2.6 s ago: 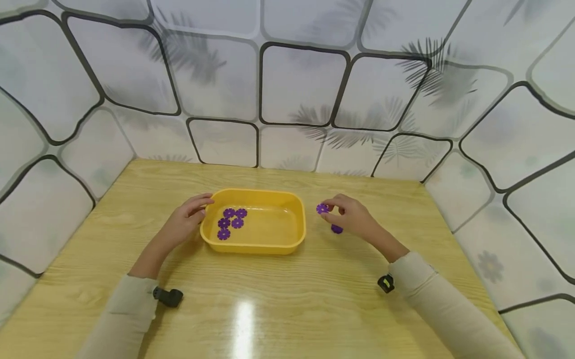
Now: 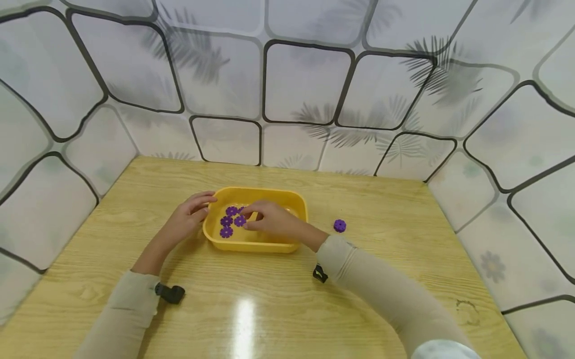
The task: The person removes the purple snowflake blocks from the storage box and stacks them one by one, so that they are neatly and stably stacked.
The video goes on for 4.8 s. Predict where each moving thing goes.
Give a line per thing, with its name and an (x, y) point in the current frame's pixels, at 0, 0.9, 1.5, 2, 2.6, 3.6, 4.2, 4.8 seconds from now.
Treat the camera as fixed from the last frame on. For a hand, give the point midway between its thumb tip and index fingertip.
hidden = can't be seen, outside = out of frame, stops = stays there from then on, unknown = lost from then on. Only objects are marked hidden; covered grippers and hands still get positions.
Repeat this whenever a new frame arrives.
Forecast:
purple snowflake block: (226, 232) (226, 232) (228, 230) (228, 228) (229, 228) (284, 210) (329, 209) (343, 220)
right hand: (242, 221) (225, 231) (228, 229) (226, 230) (227, 229) (282, 214) (326, 211) (340, 221)

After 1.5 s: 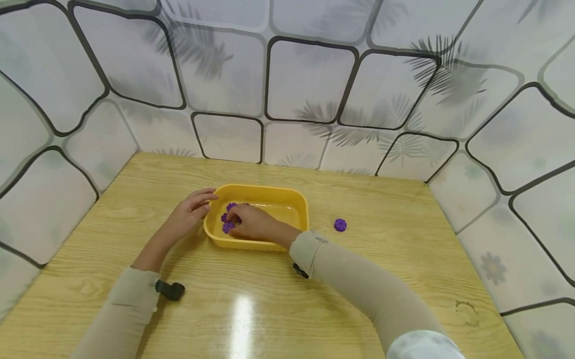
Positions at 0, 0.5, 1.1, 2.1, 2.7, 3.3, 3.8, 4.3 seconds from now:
purple snowflake block: (228, 227) (229, 226) (230, 226) (286, 209) (330, 208) (344, 219) (340, 222) (340, 222)
right hand: (228, 227) (227, 228) (228, 227) (283, 212) (327, 211) (341, 220) (339, 222) (341, 212)

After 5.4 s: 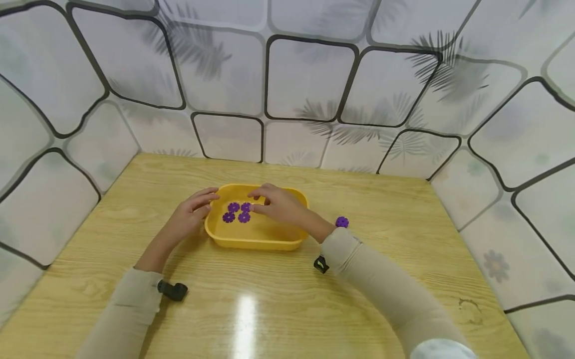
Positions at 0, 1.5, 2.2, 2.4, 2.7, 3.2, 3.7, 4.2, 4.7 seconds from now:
purple snowflake block: (244, 217) (245, 218) (250, 210) (259, 204) (277, 203) (328, 201) (346, 216) (342, 220) (342, 222)
right hand: (250, 202) (242, 219) (247, 212) (256, 207) (275, 205) (325, 204) (342, 216) stops

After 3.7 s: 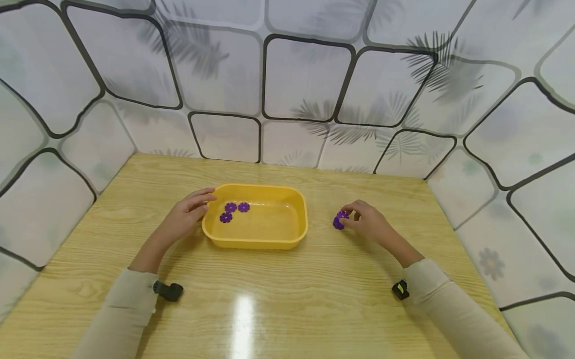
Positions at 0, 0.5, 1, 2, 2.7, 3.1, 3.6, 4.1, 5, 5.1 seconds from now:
right hand: (340, 216) (339, 220) (339, 219) (260, 199) (240, 211) (242, 212) (242, 214) stops

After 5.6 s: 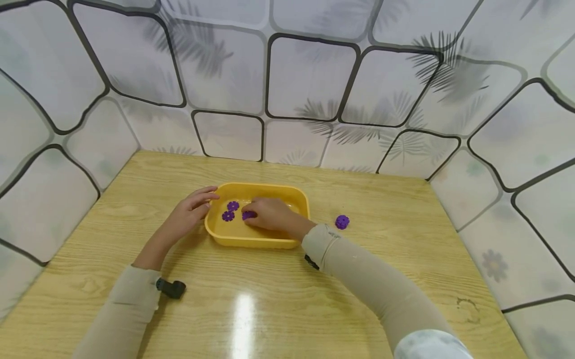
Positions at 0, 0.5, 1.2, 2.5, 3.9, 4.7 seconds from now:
purple snowflake block: (249, 214) (249, 214) (247, 203) (277, 197) (346, 218) (343, 220)
right hand: (243, 217) (244, 216) (243, 204) (273, 199) (342, 217) (340, 221)

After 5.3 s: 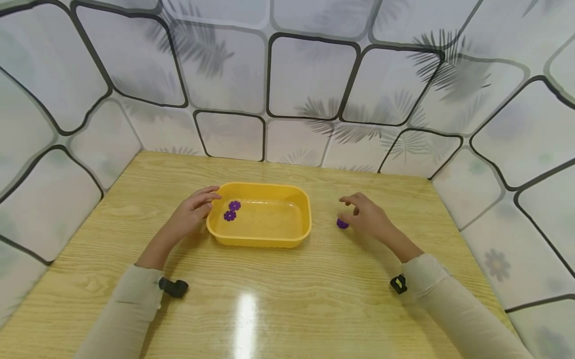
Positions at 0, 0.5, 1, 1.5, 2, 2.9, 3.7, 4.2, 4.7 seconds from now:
right hand: (337, 208) (280, 197) (240, 208) (228, 215) (228, 218) (230, 220) (228, 220) (227, 224) (230, 215)

